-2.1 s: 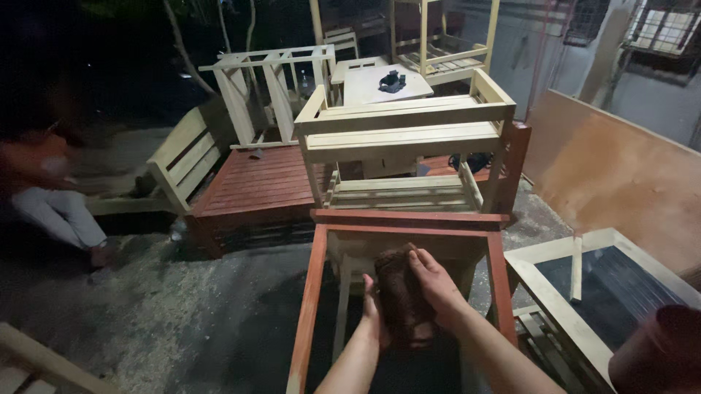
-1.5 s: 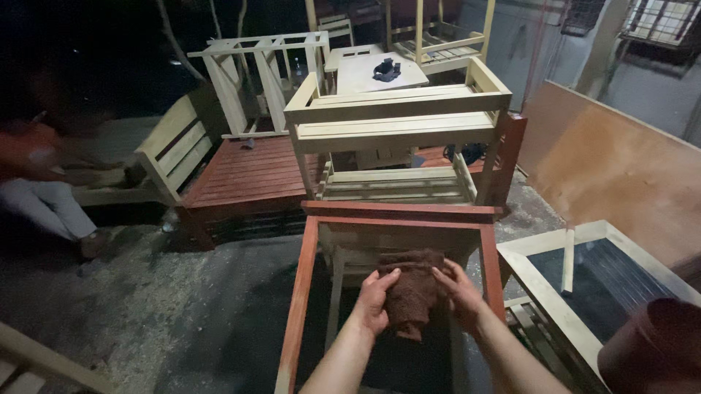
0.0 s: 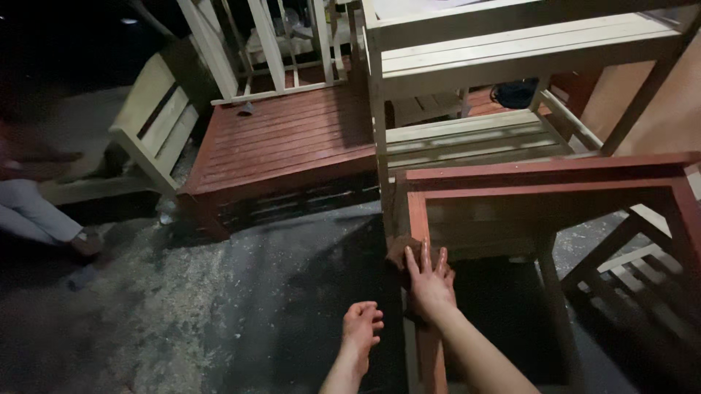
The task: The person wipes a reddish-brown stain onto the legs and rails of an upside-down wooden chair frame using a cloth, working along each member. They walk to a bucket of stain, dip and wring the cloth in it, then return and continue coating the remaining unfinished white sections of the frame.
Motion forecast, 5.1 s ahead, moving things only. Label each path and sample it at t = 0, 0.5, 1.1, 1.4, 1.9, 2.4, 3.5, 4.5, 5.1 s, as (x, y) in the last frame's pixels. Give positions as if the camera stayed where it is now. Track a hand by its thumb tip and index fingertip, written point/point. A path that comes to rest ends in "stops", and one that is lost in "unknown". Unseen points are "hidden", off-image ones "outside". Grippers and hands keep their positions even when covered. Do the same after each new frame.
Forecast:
brown stain-soaked cloth: (412, 263) (419, 352) (414, 255) (406, 224) (430, 301) (443, 378) outside (419, 223) (437, 336)
left hand: (371, 305)/(376, 306) (384, 310)/(387, 307) (365, 299)/(369, 297) (363, 295)/(366, 292) (373, 309)/(377, 306) (385, 330)/(391, 328) (392, 318)/(397, 316) (362, 295)/(367, 292) (389, 344)/(394, 340)
right hand: (414, 296)/(408, 250) (423, 382)/(419, 341) (431, 266)/(395, 244) (395, 253)/(396, 222) (439, 334)/(435, 287) (443, 374)/(458, 352) (445, 389)/(453, 376) (417, 213)/(432, 220) (431, 329)/(448, 325)

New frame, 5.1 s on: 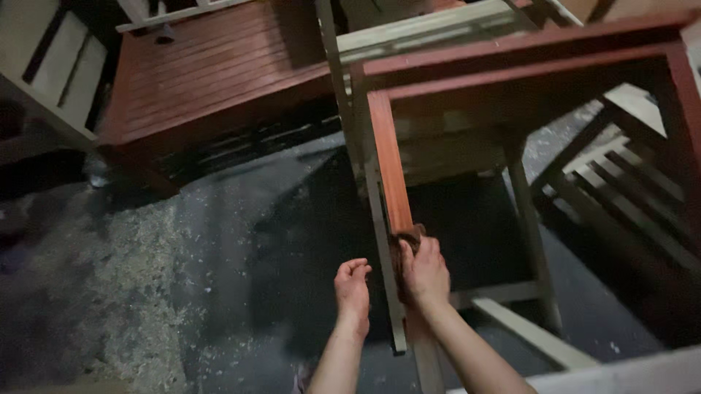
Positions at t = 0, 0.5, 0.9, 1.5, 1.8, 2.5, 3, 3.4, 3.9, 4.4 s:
brown stain-soaked cloth: (410, 250) (429, 347) (420, 340) (420, 322) (409, 324) (427, 286) (427, 327) outside (441, 389) outside
left hand: (361, 266)/(366, 262) (388, 321)/(392, 313) (383, 339)/(388, 333) (379, 354)/(385, 350) (389, 361)/(386, 356) (372, 358)/(375, 347) (349, 348)/(358, 339) (362, 360)/(370, 354) (359, 356)/(369, 350) (350, 359)/(361, 357)
right hand: (403, 244)/(420, 237) (432, 332)/(436, 323) (414, 326)/(424, 316) (424, 335)/(425, 309) (399, 314)/(404, 301) (426, 307)/(425, 287) (418, 365)/(415, 332) outside outside/(422, 354) (467, 392)/(469, 362)

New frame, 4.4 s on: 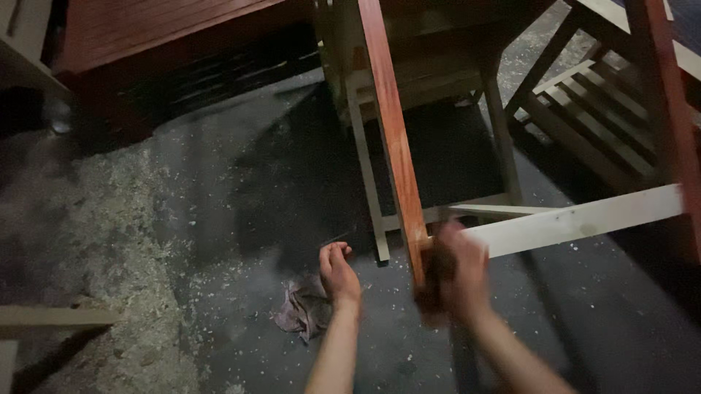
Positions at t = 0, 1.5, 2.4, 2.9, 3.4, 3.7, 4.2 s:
brown stain-soaked cloth: (438, 279) (433, 314) (396, 129) (405, 216) (411, 300) (402, 236) (388, 99)
left hand: (335, 247)/(345, 247) (347, 246)/(356, 246) (311, 225)/(320, 225) (332, 236)/(342, 236) (346, 260)/(355, 258) (336, 238)/(346, 239) (308, 148)/(317, 150)
right hand: (441, 261)/(443, 233) (419, 344)/(415, 300) (394, 132)/(389, 104) (399, 239)/(391, 201) (406, 321)/(391, 285) (396, 246)/(384, 213) (380, 101)/(375, 74)

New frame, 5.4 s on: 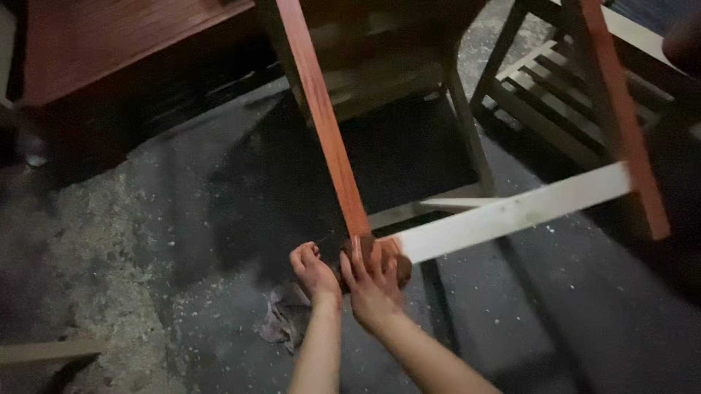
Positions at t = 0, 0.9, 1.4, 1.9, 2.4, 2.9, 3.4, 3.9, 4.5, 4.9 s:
brown stain-soaked cloth: (373, 263) (399, 244) (493, 231) (478, 241) (392, 265) (552, 214) (428, 259) (551, 203) (404, 261) (551, 211)
left hand: (306, 247)/(312, 243) (336, 274)/(336, 273) (339, 279)/(336, 281) (341, 277)/(339, 276) (341, 275)/(339, 274) (343, 277)/(339, 274) (335, 280)/(333, 276) stops
right hand: (357, 290)/(346, 253) (397, 256)/(400, 226) (472, 235)/(479, 216) (466, 238)/(477, 216) (380, 289)/(371, 254) (525, 222)/(553, 190) (425, 280)/(413, 242) (552, 192)/(573, 178) (399, 280)/(381, 245) (539, 213)/(574, 184)

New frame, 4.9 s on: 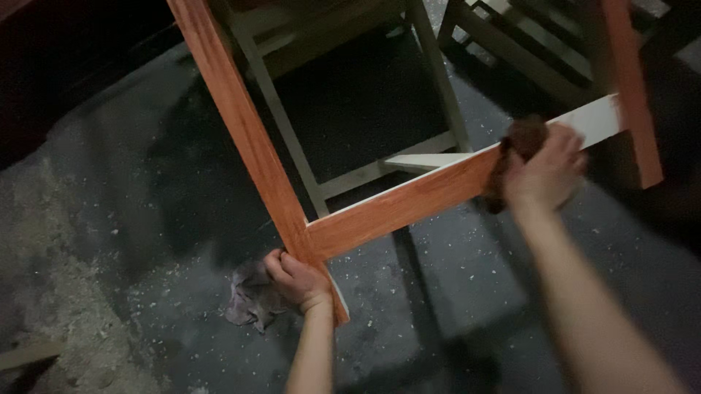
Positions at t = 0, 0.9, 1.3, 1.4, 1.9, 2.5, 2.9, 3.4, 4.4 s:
brown stain-soaked cloth: (524, 156) (541, 140) (312, 225) (321, 225) (511, 155) (325, 219) (372, 307) (355, 287) (363, 306)
left hand: (283, 256)/(281, 251) (279, 256)/(278, 253) (279, 255)/(278, 252) (278, 256)/(277, 252) (287, 252)/(285, 247) (284, 254)/(292, 254) (289, 253)/(295, 251) (300, 268)/(300, 263) (300, 275)/(304, 262)
right hand: (510, 160)/(550, 121) (529, 134)/(561, 111) (308, 253)/(304, 207) (324, 258)/(311, 213) (485, 156)/(528, 135) (319, 252)/(306, 213) (374, 337)/(359, 303) (346, 256)/(353, 260) (354, 292)/(358, 287)

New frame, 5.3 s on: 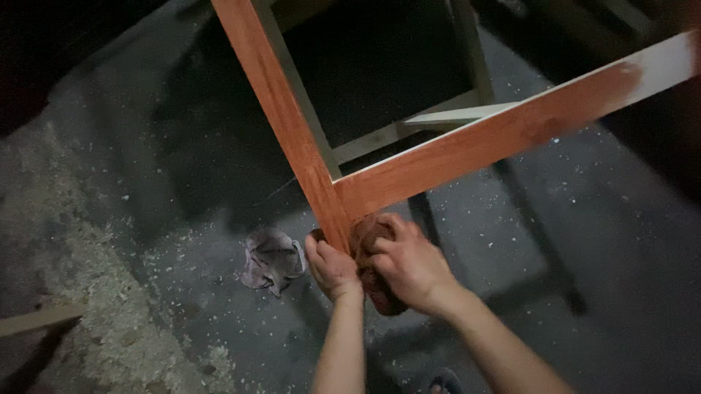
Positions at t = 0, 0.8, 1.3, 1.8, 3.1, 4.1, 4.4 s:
brown stain-soaked cloth: (380, 260) (391, 265) (309, 98) (356, 226) (477, 118) (430, 158) (658, 73)
left hand: (320, 242)/(323, 233) (322, 236)/(328, 230) (275, 239)/(282, 240) (270, 246)/(276, 239) (276, 202)/(269, 195) (339, 150)/(319, 133) (435, 131)/(412, 128)
right hand: (383, 260)/(381, 257) (388, 254)/(370, 231) (308, 149)/(294, 95) (352, 252)/(335, 221) (468, 139)/(458, 121) (410, 178)/(401, 150) (605, 83)/(639, 54)

